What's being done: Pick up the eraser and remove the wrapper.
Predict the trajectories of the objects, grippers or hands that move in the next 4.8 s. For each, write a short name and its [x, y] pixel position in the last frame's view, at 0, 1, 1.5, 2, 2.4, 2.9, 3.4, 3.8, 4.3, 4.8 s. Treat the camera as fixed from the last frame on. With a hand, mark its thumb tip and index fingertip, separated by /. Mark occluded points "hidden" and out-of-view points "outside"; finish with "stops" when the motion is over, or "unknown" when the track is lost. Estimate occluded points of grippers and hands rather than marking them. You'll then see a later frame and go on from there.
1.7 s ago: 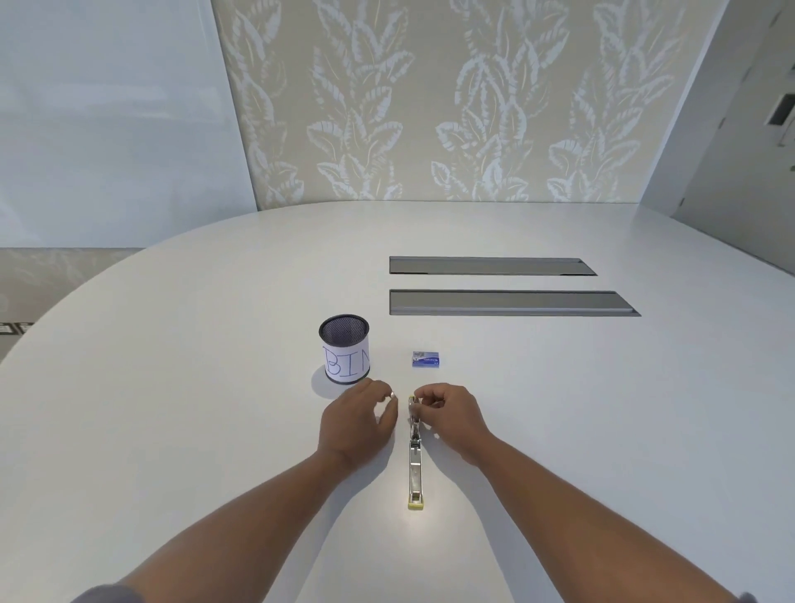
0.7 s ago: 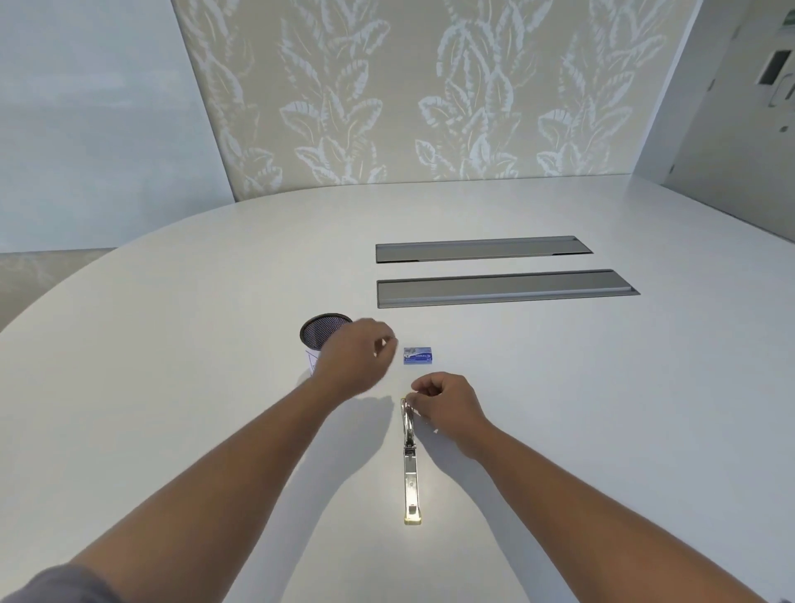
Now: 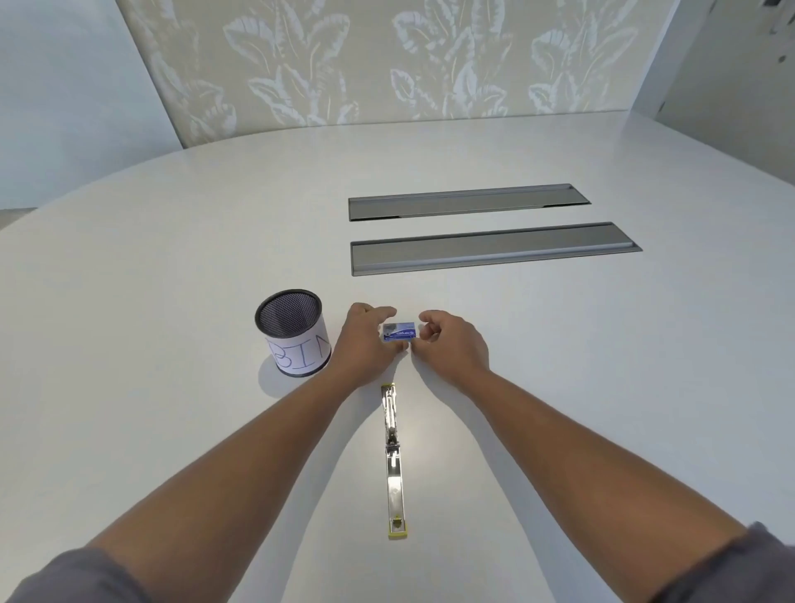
left hand: [406, 341]/[392, 308] [395, 339]/[400, 328] [391, 342]/[399, 325] stops
right hand: [414, 340]/[417, 319] [409, 339]/[413, 325] [429, 331]/[416, 327] [420, 334]/[415, 334] [422, 333]/[419, 332] [418, 333]/[418, 334] [418, 361]/[414, 355] [415, 363]/[413, 357] [419, 334]/[421, 330] [420, 343]/[416, 329]

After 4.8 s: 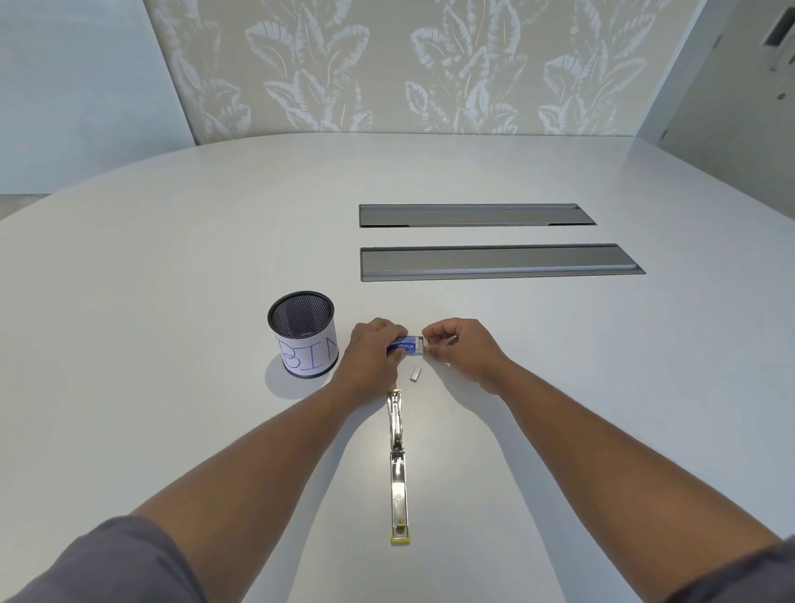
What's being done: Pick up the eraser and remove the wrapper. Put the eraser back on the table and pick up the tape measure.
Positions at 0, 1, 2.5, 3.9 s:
left hand: [398, 347]/[404, 330] [403, 350]/[407, 332] [386, 364]/[394, 336] [379, 400]/[384, 401]
right hand: [426, 351]/[423, 337] [416, 354]/[424, 316] [418, 384]/[415, 369] [397, 440]/[400, 432]

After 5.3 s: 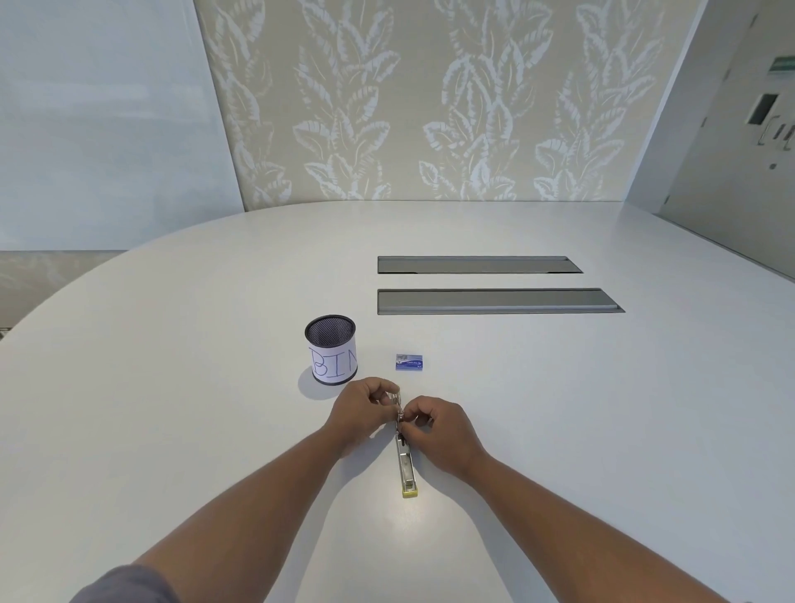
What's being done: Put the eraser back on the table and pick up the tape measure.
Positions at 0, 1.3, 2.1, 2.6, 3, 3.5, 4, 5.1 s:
metal stapler with yellow tips: [404, 448] [401, 451] [402, 441] [405, 430] [414, 406] [392, 391] [399, 401] [399, 408]
left hand: [398, 415]/[399, 399] [388, 397]/[394, 398] [396, 400]/[395, 394] [393, 396]/[390, 393] [390, 385]/[385, 387] [379, 383]/[372, 374] [392, 399]/[389, 384] [383, 377]/[392, 403]
right hand: [403, 428]/[404, 423] [398, 422]/[391, 407] [392, 423]/[403, 386] [401, 436]/[411, 381] [421, 418]/[429, 377] [412, 408]/[421, 387] [410, 394]/[414, 390] [396, 417]/[402, 410]

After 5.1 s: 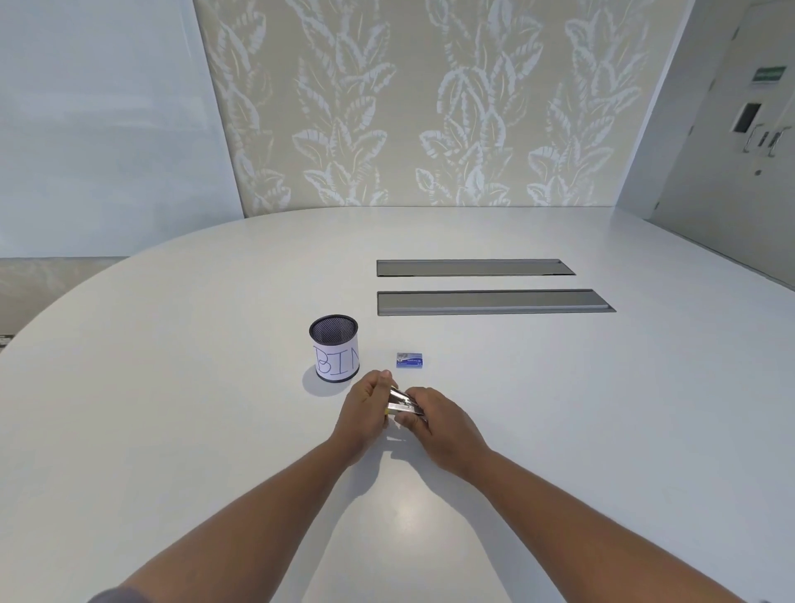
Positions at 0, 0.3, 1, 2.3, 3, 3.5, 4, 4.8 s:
left hand: [386, 372]/[394, 397] [387, 368]/[384, 400] [399, 372]/[380, 400] [393, 377]/[377, 403] [390, 375]/[377, 404] [394, 394]/[398, 384] [382, 420]/[388, 395] [382, 434]/[385, 402]
right hand: [399, 410]/[404, 404] [390, 421]/[413, 419] [393, 415]/[418, 423] [393, 418]/[417, 423] [392, 417]/[417, 423] [400, 403]/[413, 402] [417, 413]/[410, 407] [419, 420]/[418, 416]

